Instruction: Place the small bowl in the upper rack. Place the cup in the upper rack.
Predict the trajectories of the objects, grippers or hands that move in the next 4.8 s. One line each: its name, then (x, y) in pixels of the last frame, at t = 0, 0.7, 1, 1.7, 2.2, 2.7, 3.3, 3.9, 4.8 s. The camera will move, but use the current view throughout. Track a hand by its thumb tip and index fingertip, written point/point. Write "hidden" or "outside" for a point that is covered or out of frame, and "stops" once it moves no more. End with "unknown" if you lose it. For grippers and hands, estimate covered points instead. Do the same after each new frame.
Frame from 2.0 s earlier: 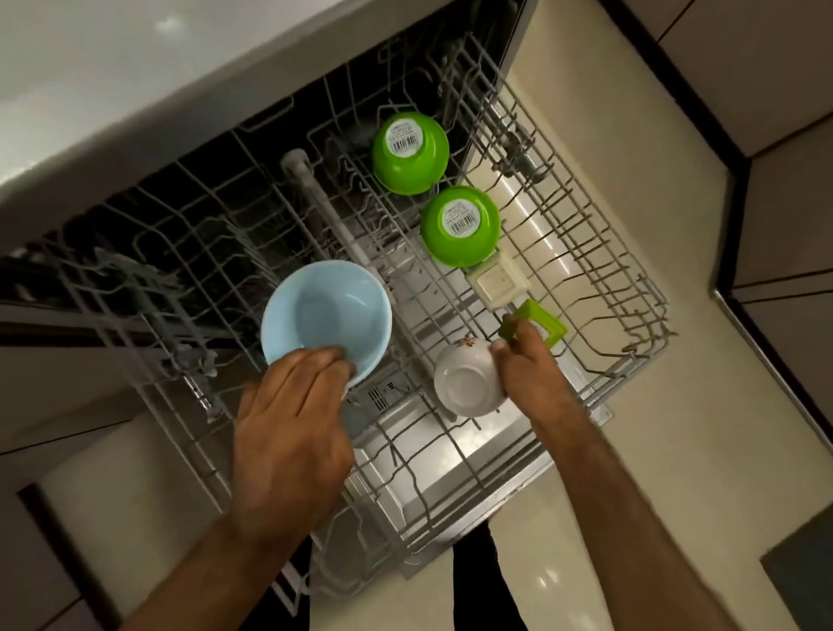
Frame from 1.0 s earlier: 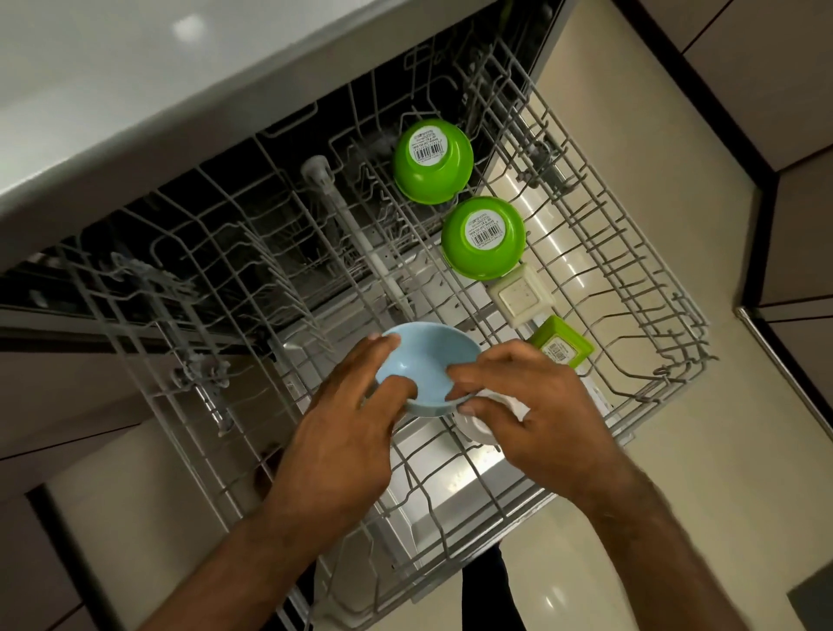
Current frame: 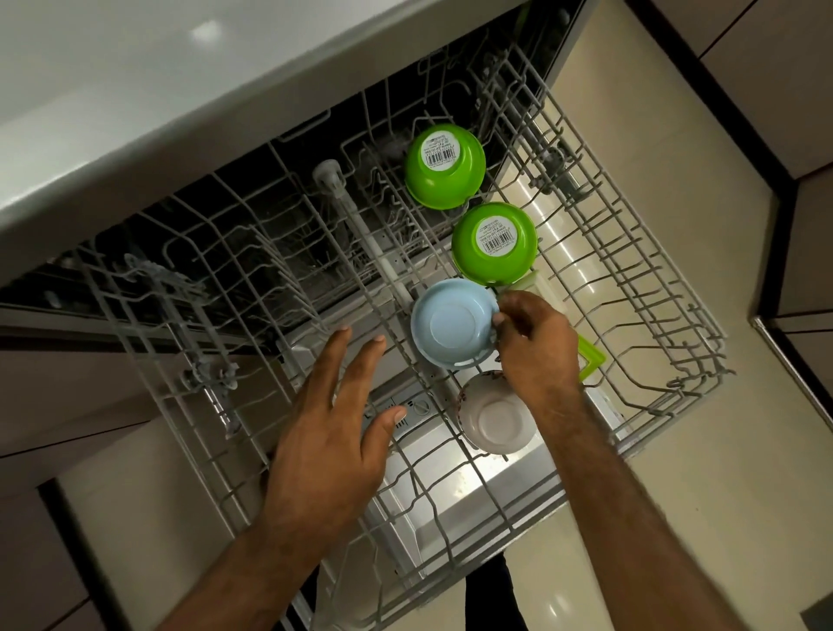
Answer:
light blue bowl: (454, 323) (407, 337) (323, 363) stops
white footed cup with dark patterned band: hidden outside outside outside outside outside hidden hidden (256, 329)
white footed cup with orange motif: hidden outside outside outside outside outside hidden hidden (400, 292)
left hand: (402, 403)/(379, 334) (2, 395)/outside unknown
right hand: (498, 315)/(494, 298) (265, 262)/(262, 121) unknown

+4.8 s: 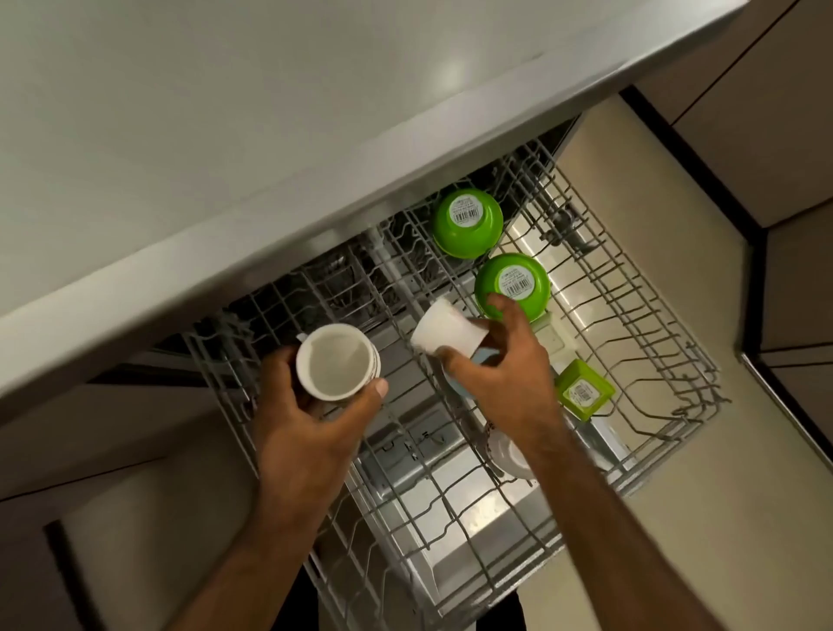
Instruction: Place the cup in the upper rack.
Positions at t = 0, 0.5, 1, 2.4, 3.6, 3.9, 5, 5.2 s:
white footed cup with dark patterned band: (338, 363) (334, 355) (331, 350) (388, 260) (397, 260) stops
white footed cup with orange motif: (449, 332) (433, 300) (420, 298) (425, 302) stops
left hand: (385, 387)/(323, 343) (379, 374)/(313, 336) (370, 373)/(313, 327) (342, 321)/(337, 309) (364, 387)/(300, 291) (257, 454)/(137, 280) unknown
right hand: (438, 358)/(482, 296) (420, 322)/(436, 262) (409, 321)/(426, 265) (395, 271)/(428, 219) (369, 305)/(375, 258) (254, 332)/(270, 250) unknown

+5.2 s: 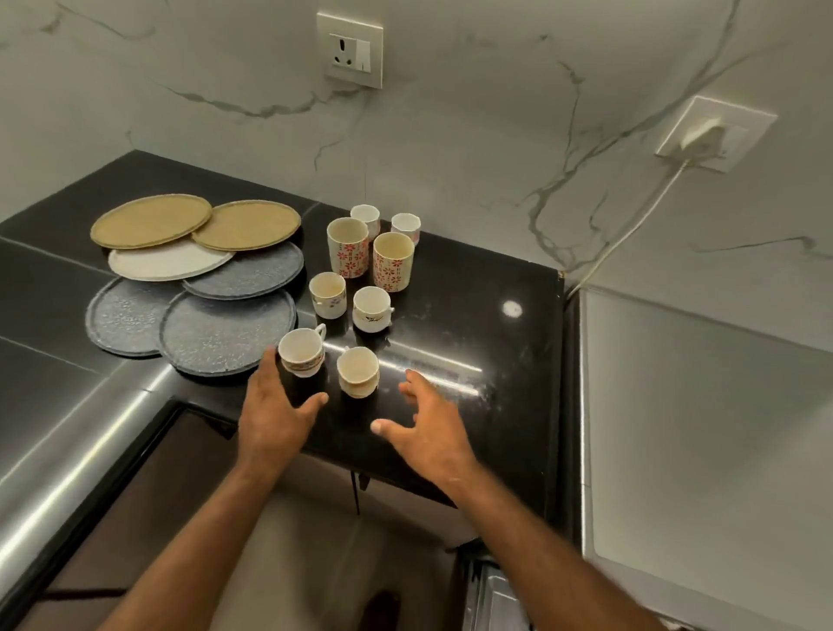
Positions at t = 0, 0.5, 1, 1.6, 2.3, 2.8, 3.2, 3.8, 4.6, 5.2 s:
patterned teacup with large handle: (302, 351) (306, 347) (369, 370) (690, 628) outside outside outside outside outside outside
cream cup with orange pattern: (358, 371) (357, 368) (443, 406) outside outside outside outside outside outside outside
left hand: (327, 395)/(269, 348) (331, 360)/(295, 334) (399, 388)/(368, 349) outside/(678, 577) outside outside outside outside outside outside
right hand: (373, 424)/(405, 366) (336, 390)/(368, 346) (415, 434)/(440, 389) outside outside outside outside outside outside outside

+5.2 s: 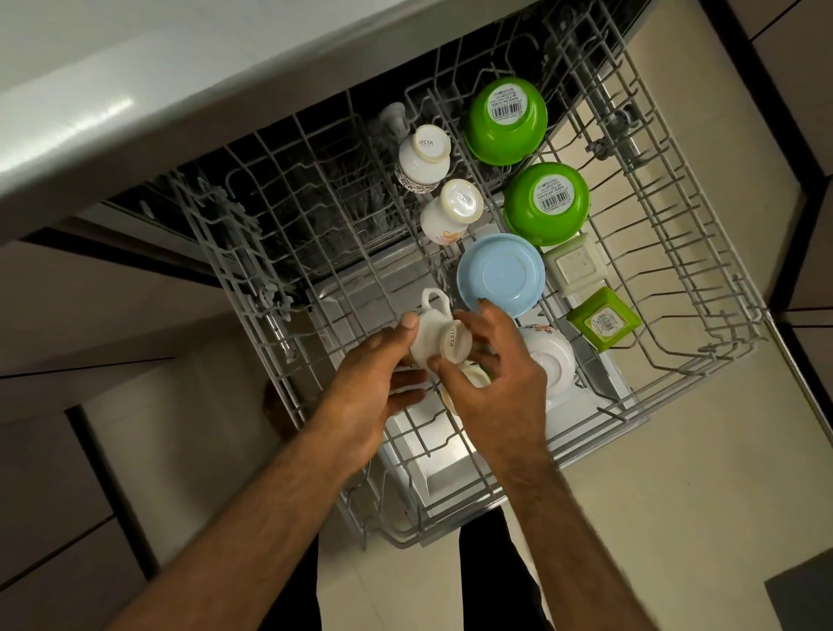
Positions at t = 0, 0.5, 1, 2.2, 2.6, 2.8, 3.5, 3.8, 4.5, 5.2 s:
cup with yellow flower pattern: outside outside outside outside outside outside hidden hidden (288, 284) (292, 265)
white cup with dark leaf motif: outside outside outside outside outside outside hidden hidden (443, 294) (398, 267)
left hand: (413, 319)/(428, 330) (382, 311)/(366, 297) (363, 349)/(326, 263) unknown
right hand: (432, 360)/(469, 306) (429, 360)/(442, 295) (409, 333)/(421, 277) unknown

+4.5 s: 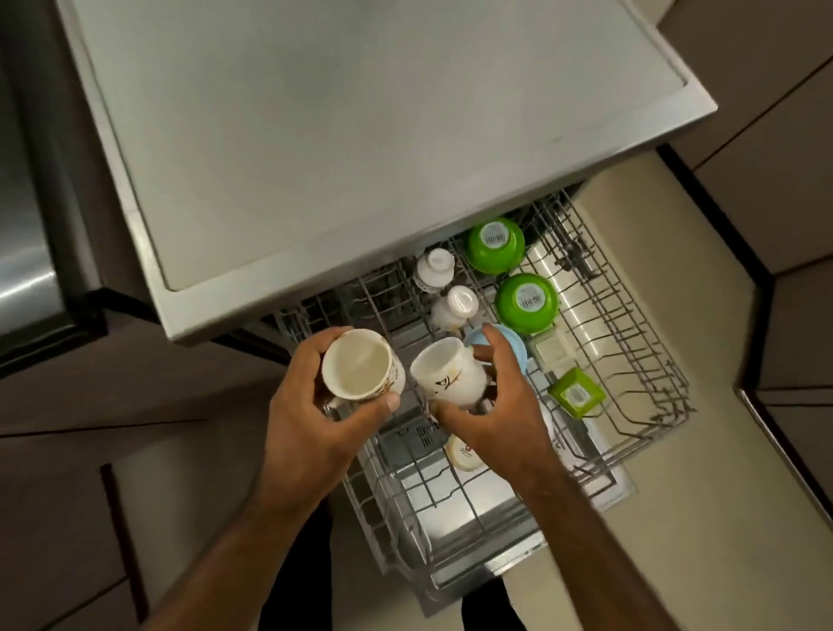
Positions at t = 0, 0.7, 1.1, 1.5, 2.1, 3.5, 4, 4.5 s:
cup with yellow flower pattern: (363, 366) (351, 350) (349, 340) (365, 335) (400, 299) (396, 316) stops
white cup with dark leaf motif: (449, 372) (414, 348) (414, 347) (414, 350) stops
left hand: (397, 399)/(361, 337) (379, 375)/(343, 325) (379, 363)/(343, 318) (377, 336)/(359, 316) (358, 324)/(320, 300) (387, 370)/(347, 299) (9, 227)/outside outside
right hand: (432, 404)/(475, 326) (405, 371)/(432, 305) (401, 371)/(425, 307) (382, 371)/(399, 312) (390, 321)/(406, 271) (402, 330)/(409, 283) (44, 221)/(13, 104) outside

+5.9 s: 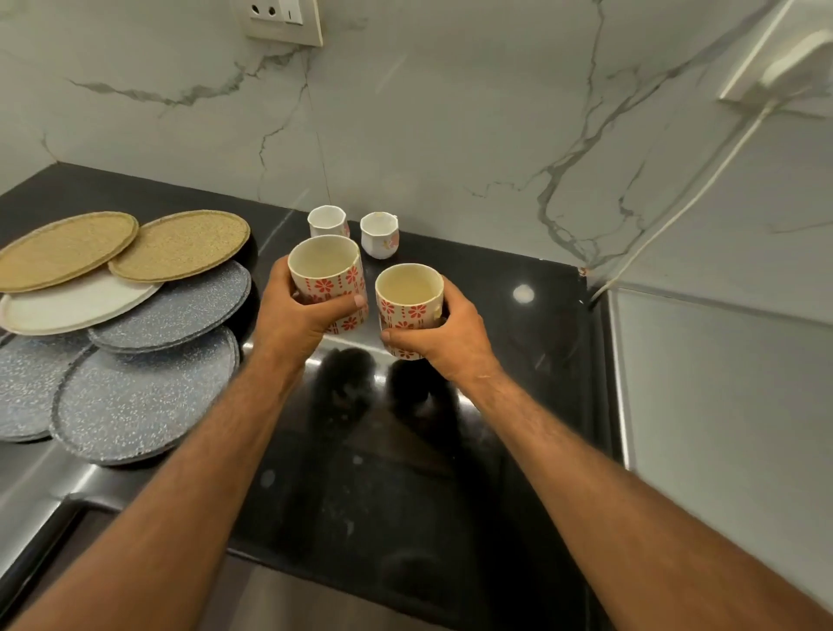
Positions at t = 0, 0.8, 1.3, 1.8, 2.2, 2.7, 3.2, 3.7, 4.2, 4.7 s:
red flower mug with yellowish inside: (410, 308) outside outside outside outside outside outside stops
red flower mug with white inside: (328, 282) outside outside outside outside outside outside outside outside outside
left hand: (362, 303)/(314, 257) outside outside outside outside outside outside outside outside outside
right hand: (381, 337)/(414, 281) outside outside outside outside outside outside outside outside outside

